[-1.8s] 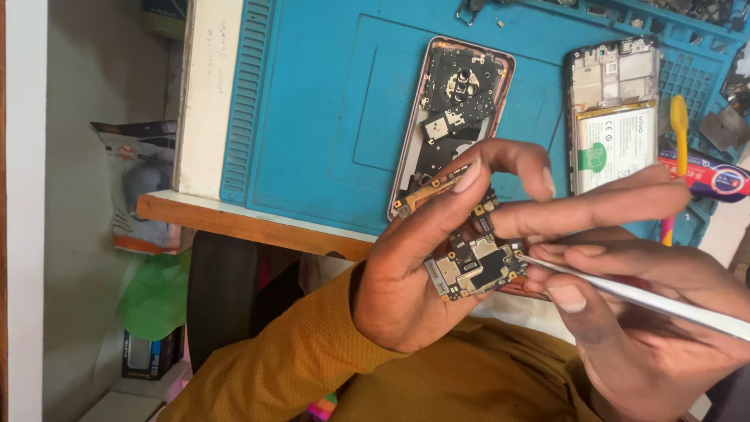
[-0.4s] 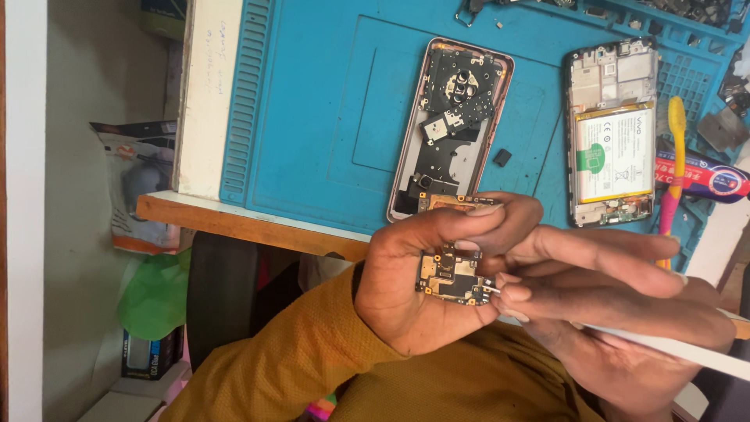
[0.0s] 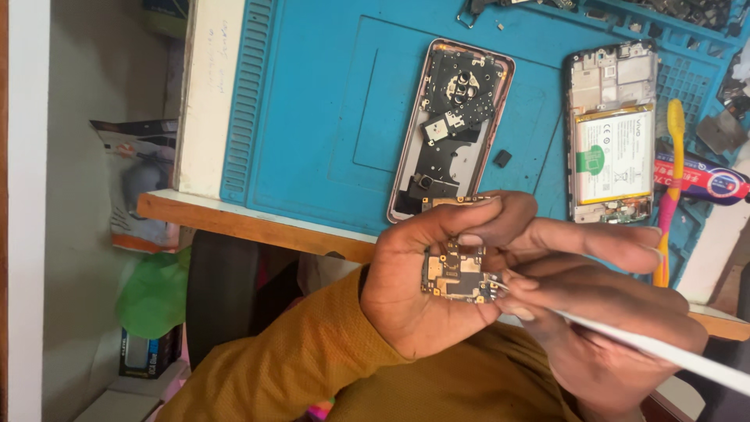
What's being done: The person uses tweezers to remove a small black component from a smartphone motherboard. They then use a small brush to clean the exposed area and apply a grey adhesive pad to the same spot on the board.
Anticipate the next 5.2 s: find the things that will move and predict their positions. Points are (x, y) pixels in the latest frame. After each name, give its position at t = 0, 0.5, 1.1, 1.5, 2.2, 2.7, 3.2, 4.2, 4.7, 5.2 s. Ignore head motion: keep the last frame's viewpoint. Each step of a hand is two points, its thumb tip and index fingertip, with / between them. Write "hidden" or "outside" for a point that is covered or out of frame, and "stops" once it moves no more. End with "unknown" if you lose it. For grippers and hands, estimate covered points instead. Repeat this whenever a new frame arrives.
smartphone motherboard: (458, 252) (450, 235) (445, 227) (444, 225) (444, 228) (442, 229) (440, 225) (437, 240) (447, 269) (461, 306)
metal tweezers: (633, 339) (622, 317) (606, 311) (602, 308) (596, 306) (594, 305) (589, 301) (532, 356) (603, 321) (617, 325)
left hand: (488, 196)/(456, 256) (462, 150)/(469, 217) (452, 162)/(512, 217) (445, 161)/(451, 210) (453, 168)/(460, 194) (447, 164)/(460, 198) (436, 158)/(501, 232) (423, 187)/(503, 260) (388, 283)/(444, 253) (505, 273)/(525, 222)
right hand: (507, 293)/(525, 273) (526, 284)/(548, 262) (506, 278)/(526, 254) (500, 274)/(517, 249) (504, 282)/(515, 257) (500, 281)/(509, 258) (493, 275)/(503, 256) (460, 281)/(478, 280) (551, 303)/(544, 286) (556, 287)/(554, 282)

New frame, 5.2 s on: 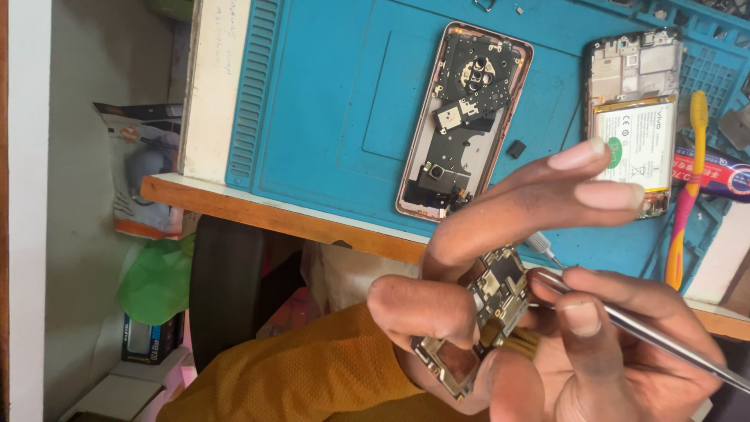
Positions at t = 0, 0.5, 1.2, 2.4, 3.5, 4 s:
smartphone motherboard: (483, 314) (499, 317) (511, 323) (506, 256) (458, 245) (446, 242)
metal tweezers: (642, 331) (657, 356) (667, 369) (677, 339) (611, 335) (564, 366)
left hand: (541, 282)/(554, 220) (472, 334)/(512, 210) (554, 335)/(504, 247) (404, 271)/(498, 258) (459, 192)/(471, 213) (442, 194)/(539, 261)
right hand: (576, 288)/(572, 283) (608, 325)/(585, 312) (630, 310)/(583, 328) (605, 293)/(571, 316) (499, 292)/(501, 281) (471, 282)/(484, 270)

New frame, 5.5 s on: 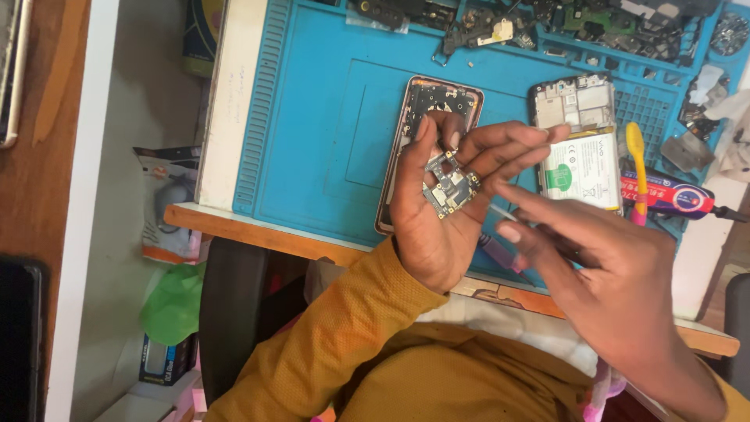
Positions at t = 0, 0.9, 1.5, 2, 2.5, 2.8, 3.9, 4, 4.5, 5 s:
smartphone motherboard: (441, 176) (456, 188) (459, 189) (467, 185) (446, 191) (458, 190) (457, 188) (456, 189) (459, 191) (462, 192)
metal tweezers: (511, 217) (484, 230) (476, 230) (476, 231) (469, 229) (488, 237) (508, 232) (504, 230) (495, 235) (489, 237)
left hand: (419, 112)/(456, 166) (434, 123)/(532, 159) (453, 134)/(493, 181) (474, 140)/(527, 193) (449, 152)/(499, 177) (457, 143)/(482, 172) (457, 138)/(471, 164) (457, 139)/(468, 165) (463, 138)/(474, 167) (463, 144)/(498, 167)
right hand: (513, 234)/(506, 183) (487, 249)/(480, 225) (495, 256)/(486, 228) (493, 249)/(484, 226) (469, 245)/(472, 224) (486, 249)/(484, 224) (506, 250)/(510, 227) (501, 246)/(508, 227) (496, 251)/(494, 228) (494, 253)/(491, 227)

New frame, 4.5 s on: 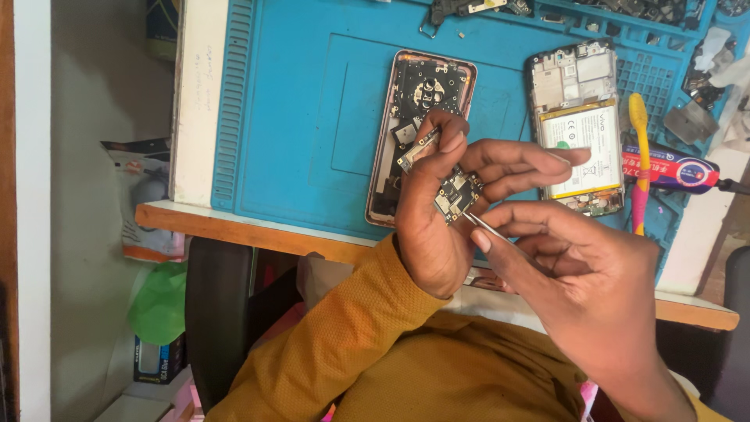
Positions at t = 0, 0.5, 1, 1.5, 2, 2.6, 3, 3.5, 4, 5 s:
metal tweezers: (486, 226) (481, 229) (483, 228) (472, 229) (467, 227) (504, 252) (464, 224) (505, 241) (462, 226) (538, 255)
left hand: (449, 125)/(461, 155) (449, 131)/(488, 154) (447, 130)/(486, 147) (433, 121)/(490, 169) (429, 129)/(490, 175) (441, 154)/(463, 143) (423, 144)/(453, 156) (434, 126)/(466, 158) (422, 139)/(456, 160) (413, 115)/(450, 159)
right hand: (488, 244)/(485, 219) (486, 246)/(482, 218) (488, 249)/(489, 219) (492, 246)/(488, 214) (489, 247)/(485, 219) (483, 241)/(485, 216) (474, 236)/(479, 210) (489, 239)/(485, 216) (475, 241)/(478, 224) (493, 237)/(495, 208)

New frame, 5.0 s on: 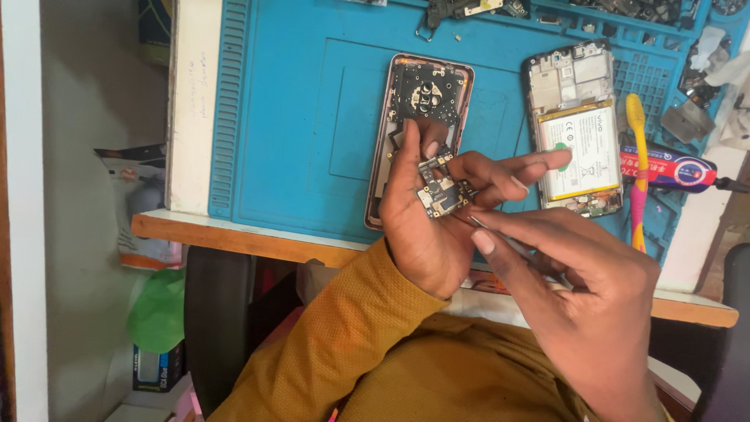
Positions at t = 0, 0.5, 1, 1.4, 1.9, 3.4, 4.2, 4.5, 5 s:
smartphone motherboard: (435, 179) (449, 189) (459, 195) (468, 205) (469, 198) (569, 229) (558, 225) (554, 221) (487, 201)
metal tweezers: (533, 257) (530, 258) (536, 260) (535, 264) (479, 231) (664, 246) (664, 247) (658, 245) (617, 196)
left hand: (406, 118)/(444, 162) (426, 119)/(520, 205) (452, 133)/(474, 171) (466, 131)/(493, 163) (459, 135)/(472, 186) (496, 295)/(572, 162) (480, 207)/(566, 175) (481, 228)/(562, 178) (444, 127)/(514, 194)
right hand: (489, 239)/(490, 210) (490, 246)/(499, 214) (501, 255)/(497, 219) (496, 251)/(496, 224) (485, 244)/(488, 220) (650, 233)/(614, 222) (639, 242)/(617, 232) (626, 238)/(610, 233) (603, 217)/(600, 179)

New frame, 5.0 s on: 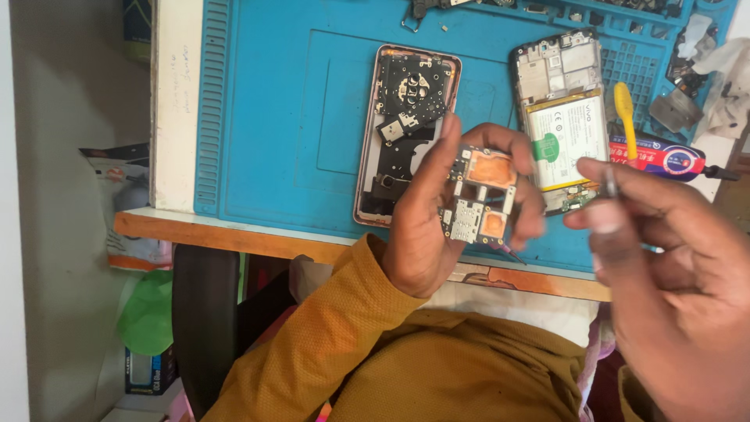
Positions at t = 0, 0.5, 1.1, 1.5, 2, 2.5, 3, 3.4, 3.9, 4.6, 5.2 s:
smartphone motherboard: (479, 196) (476, 191) (485, 193) (489, 197) (496, 201) (501, 205) (498, 207) (499, 205) (498, 205) stops
metal tweezers: (611, 190) (537, 204) (534, 211) (530, 204) (556, 204) (538, 194) (615, 237) (547, 198) (543, 191) (526, 194) (537, 189)
left hand: (435, 121)/(507, 189) (437, 111)/(508, 166) (459, 118)/(547, 170) (469, 128)/(553, 159) (486, 124)/(576, 172) (488, 119)/(585, 165) (476, 120)/(588, 169) (477, 120)/(585, 180) (478, 122)/(577, 181) (471, 120)/(557, 184) (477, 125)/(558, 175)
right hand: (597, 211)/(594, 173) (533, 217)/(547, 197) (522, 220)/(526, 194) (527, 222)/(530, 196) (545, 200)/(561, 181) (556, 200)/(570, 184) (571, 223)/(580, 193) (558, 208)/(577, 182) (560, 202)/(576, 196) (545, 199)/(552, 190) (553, 191)/(568, 177)

